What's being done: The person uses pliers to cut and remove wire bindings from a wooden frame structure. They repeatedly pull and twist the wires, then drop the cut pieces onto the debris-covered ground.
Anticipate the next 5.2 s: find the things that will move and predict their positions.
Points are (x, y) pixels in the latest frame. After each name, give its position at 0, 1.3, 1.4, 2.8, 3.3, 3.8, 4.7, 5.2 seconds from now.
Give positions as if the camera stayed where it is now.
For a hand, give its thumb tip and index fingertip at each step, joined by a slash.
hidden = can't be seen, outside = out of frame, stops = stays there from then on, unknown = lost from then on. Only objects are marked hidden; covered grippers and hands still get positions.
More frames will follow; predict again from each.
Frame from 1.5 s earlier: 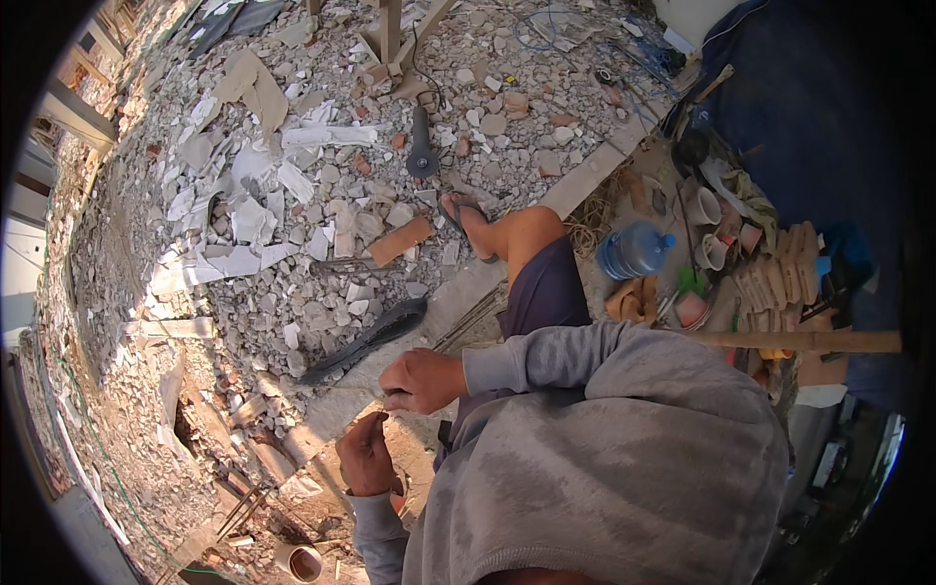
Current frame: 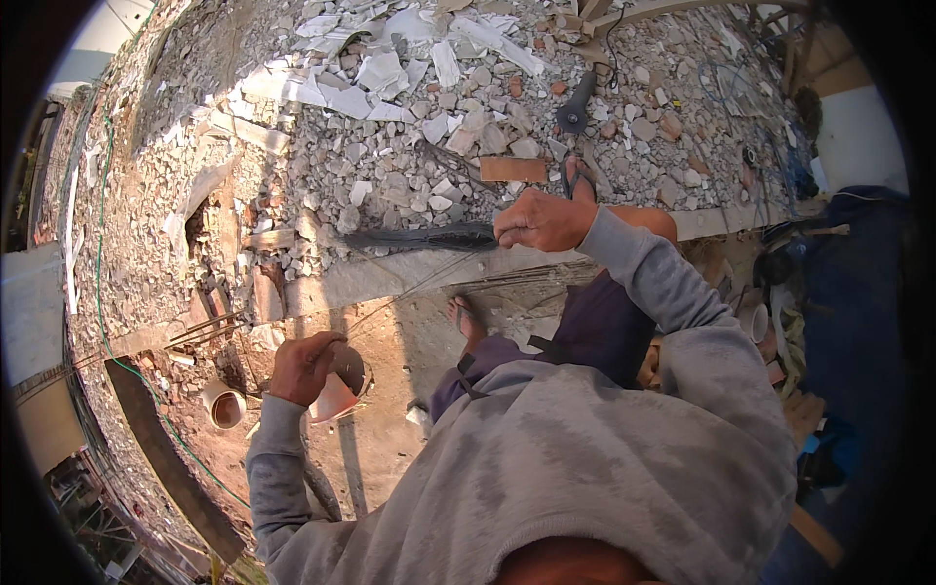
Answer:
thin metal tie wire strands: (414, 288) (394, 386) (388, 384) (398, 373) (423, 382) (444, 377) (444, 366) (439, 371)
left hand: (333, 344)/(339, 338) (397, 401)/(407, 402) (389, 399)/(400, 400) (406, 400)/(414, 396) (428, 398)/(438, 389) (444, 402)/(454, 395) (431, 385)/(441, 382) (428, 383)/(436, 382)
right hand: (505, 245)/(507, 244) (513, 277)/(514, 269) (510, 275)/(511, 270) (404, 347)/(407, 354) (416, 363)/(422, 366) (446, 351)/(452, 348) (457, 343)/(458, 346) (445, 350)/(451, 344)

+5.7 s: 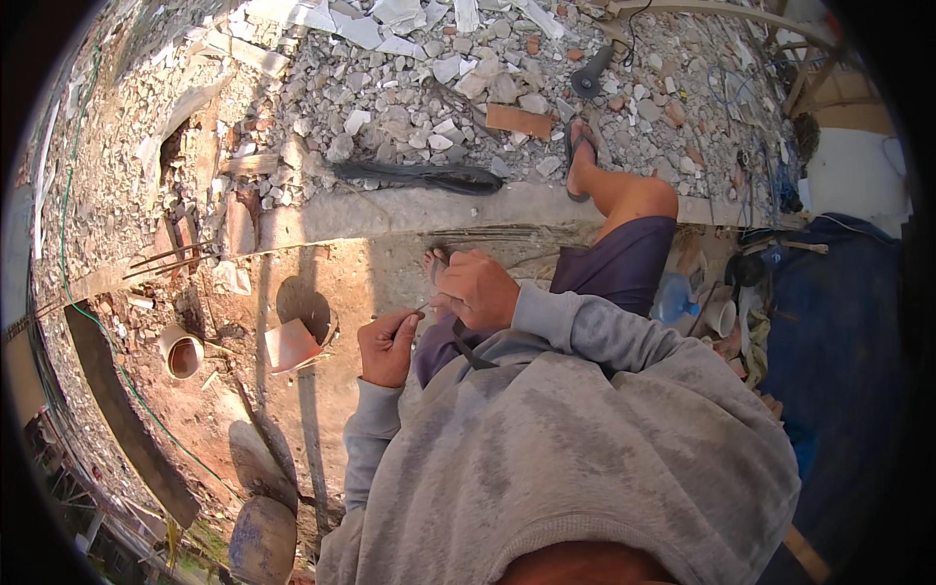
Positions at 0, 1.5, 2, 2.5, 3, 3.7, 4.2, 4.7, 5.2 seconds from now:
thin metal tie wire strands: (424, 306) (417, 285) (424, 332) (374, 385) (433, 381) (581, 362) (595, 346) (596, 336) (661, 363)
left hand: (415, 318)/(419, 316) (371, 335)/(371, 333) (367, 391)/(369, 387) (355, 443)/(364, 453) (329, 414)/(338, 425) (561, 374)/(542, 378) (548, 359)/(527, 355) (533, 326)/(520, 325) (654, 364)/(652, 352)
right hand: (439, 311)/(445, 302) (479, 252)/(483, 252) (504, 291)/(507, 298) (500, 269)/(504, 267) (482, 270)/(479, 267) (610, 371)/(606, 362) (627, 356)/(629, 347) (640, 360)/(628, 363) (671, 369)/(665, 365)

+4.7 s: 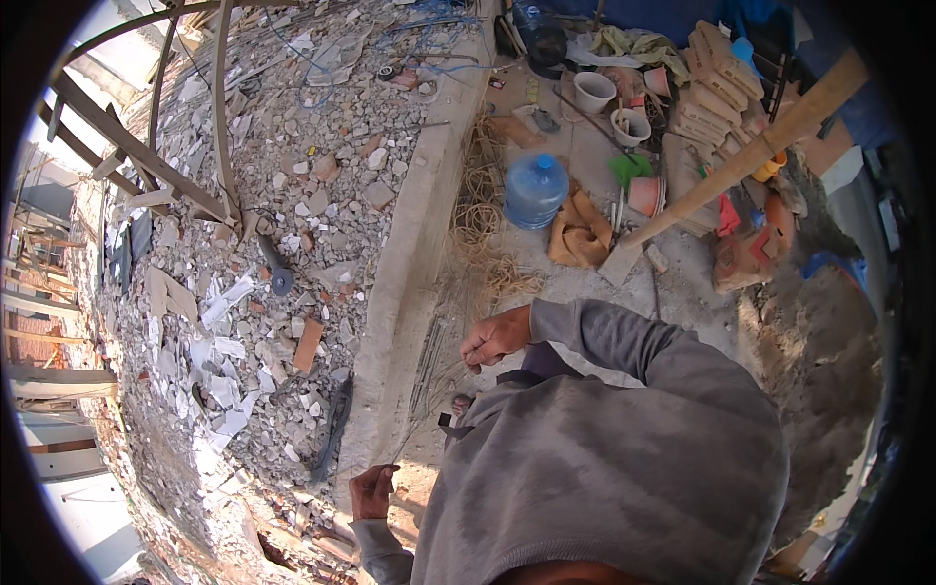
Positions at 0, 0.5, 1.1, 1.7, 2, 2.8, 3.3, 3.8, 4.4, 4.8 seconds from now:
thin metal tie wire strands: (427, 412) (481, 346) (475, 283) (498, 263) (477, 271) (284, 181) (202, 132) (164, 32) (167, 5) (141, 44)
left hand: (390, 468)/(397, 468) (476, 360)/(468, 351) (466, 300)/(466, 294) (494, 279)/(497, 278) (467, 295)/(473, 296) (285, 195)/(287, 194) (201, 154)/(211, 152) (162, 43)/(170, 47) (164, 11)/(166, 13) (139, 44)/(138, 47)
right hand: (473, 367)/(481, 374) (489, 338)/(492, 333) (492, 270)/(491, 271) (501, 249)/(496, 246) (473, 245)/(479, 255) (281, 159)/(293, 167) (191, 117)/(197, 117) (162, 14)/(170, 18) outside outside

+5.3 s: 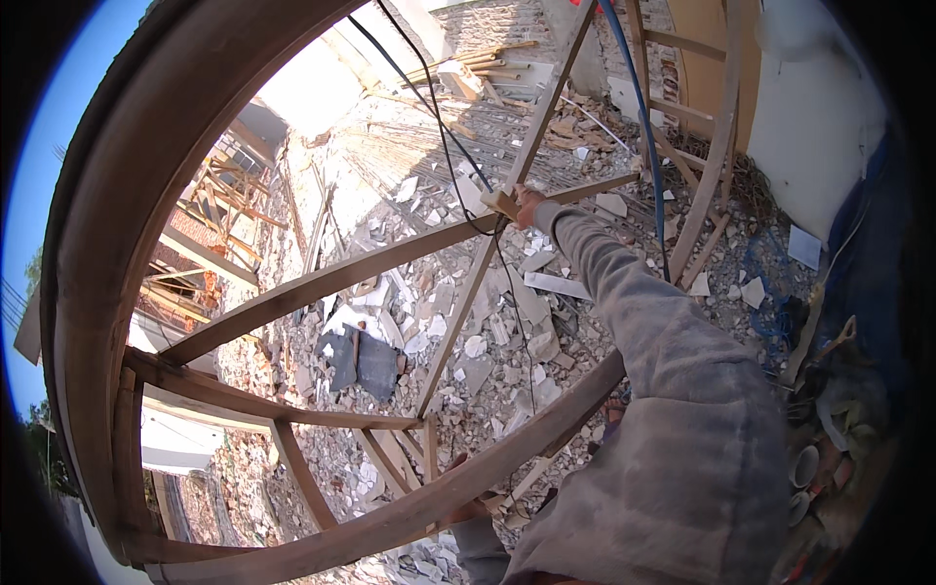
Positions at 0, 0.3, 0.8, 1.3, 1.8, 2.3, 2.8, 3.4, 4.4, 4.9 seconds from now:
thin metal tie wire strands: (467, 448) (448, 404) (458, 418) (468, 433) (479, 447) hidden hidden hidden (566, 535) (584, 527)
cream power strip: (502, 205) (497, 226) (501, 291) (499, 309) (481, 203) (499, 199) stops
black plug with power cord: (500, 227) (500, 227) (504, 331) (501, 362) (446, 460) outside hidden outside hidden hidden
left hand: (459, 465)/(454, 455) (460, 410)/(446, 399) (508, 331)/(492, 322) (477, 355)/(472, 354) (452, 471)/(447, 471) outside unknown
right hand: (518, 227)/(516, 188) (505, 238)/(492, 214) (520, 311)/(486, 287) (515, 318)/(488, 284) (485, 218)/(471, 188) (453, 221)/(456, 189) (423, 324)/(404, 307) (495, 583)/(484, 583) (596, 511)/(600, 500) (616, 514)/(620, 506)

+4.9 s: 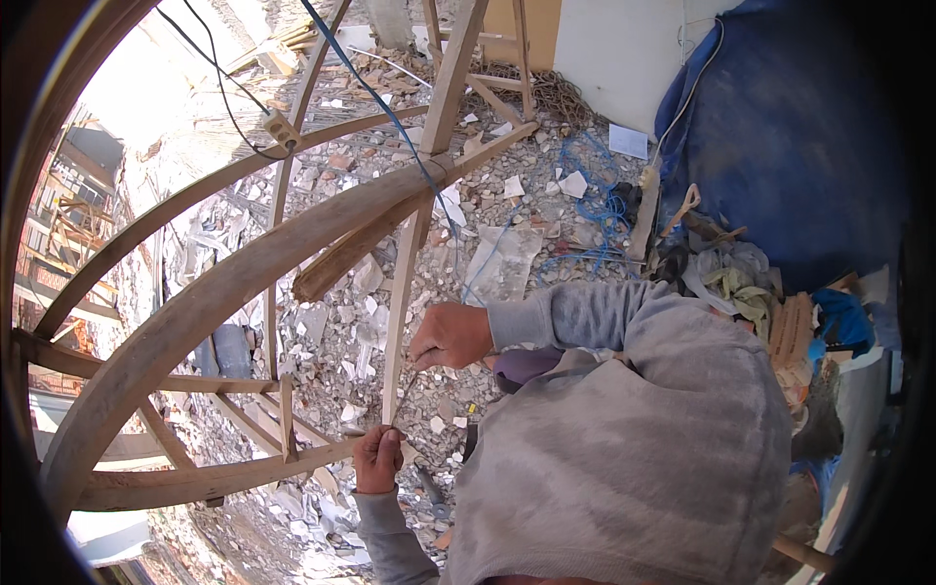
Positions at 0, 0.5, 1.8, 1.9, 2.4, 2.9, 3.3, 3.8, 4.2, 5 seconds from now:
thin metal tie wire strands: (405, 395) (452, 369) (587, 155) (576, 157) (578, 135) (565, 152) (553, 157) (554, 155) (574, 143) (549, 126)
left hand: (391, 434)/(402, 436) (418, 400)/(428, 385) (536, 170)/(533, 167) (548, 169)/(547, 164) (537, 148)/(538, 156) (483, 168)/(506, 149) (473, 169)/(490, 150) (484, 164)/(497, 142) (525, 143)/(525, 115) (521, 80)/(525, 79)
right hand: (425, 367)/(429, 359) (481, 361)/(491, 354) (632, 150)/(631, 156) (613, 154)/(608, 158) (621, 132)/(620, 135) (638, 149)/(639, 161) (618, 148)/(618, 160) (613, 136)/(615, 147) (630, 129)/(631, 141) (564, 143)/(559, 143)

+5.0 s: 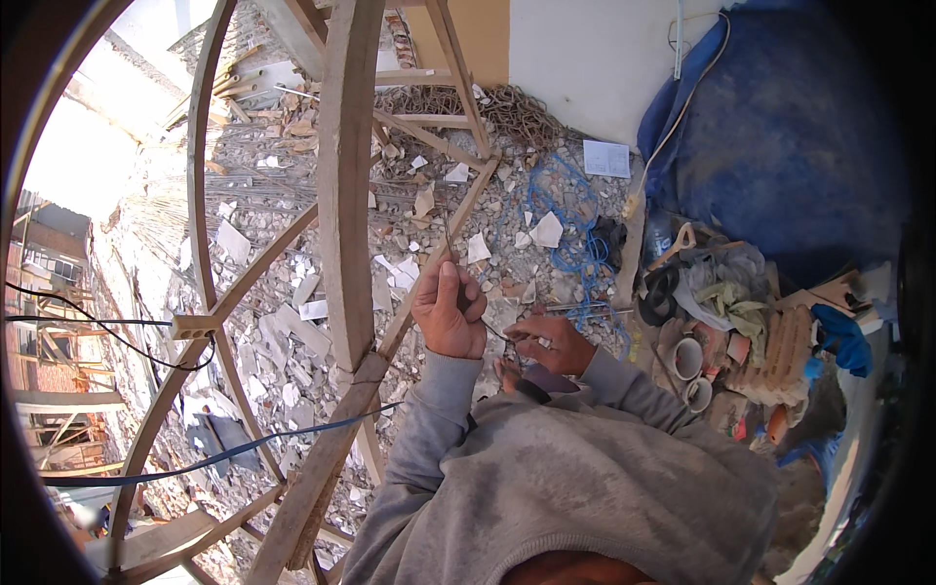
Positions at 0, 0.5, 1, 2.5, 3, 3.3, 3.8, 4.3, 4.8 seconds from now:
thin metal tie wire strands: (494, 331) (448, 295) (435, 303) (449, 325) (485, 263) (447, 278) (422, 356) (487, 344) (507, 331)
left hand: (444, 266)/(452, 252) (442, 297)/(445, 292) (428, 304)/(432, 307) (432, 326)/(428, 325) (461, 320)/(456, 318) (404, 297)/(418, 275) (290, 376)/(307, 395) (307, 364)/(319, 376) (283, 352)/(288, 359)
right hand: (519, 338)/(512, 331) (454, 282)/(452, 272) (447, 307)/(447, 301) (467, 316)/(468, 331) (574, 163)/(549, 155) (523, 215)/(489, 191) (519, 308)/(506, 316) (581, 315)/(572, 320) (544, 318)/(546, 317)

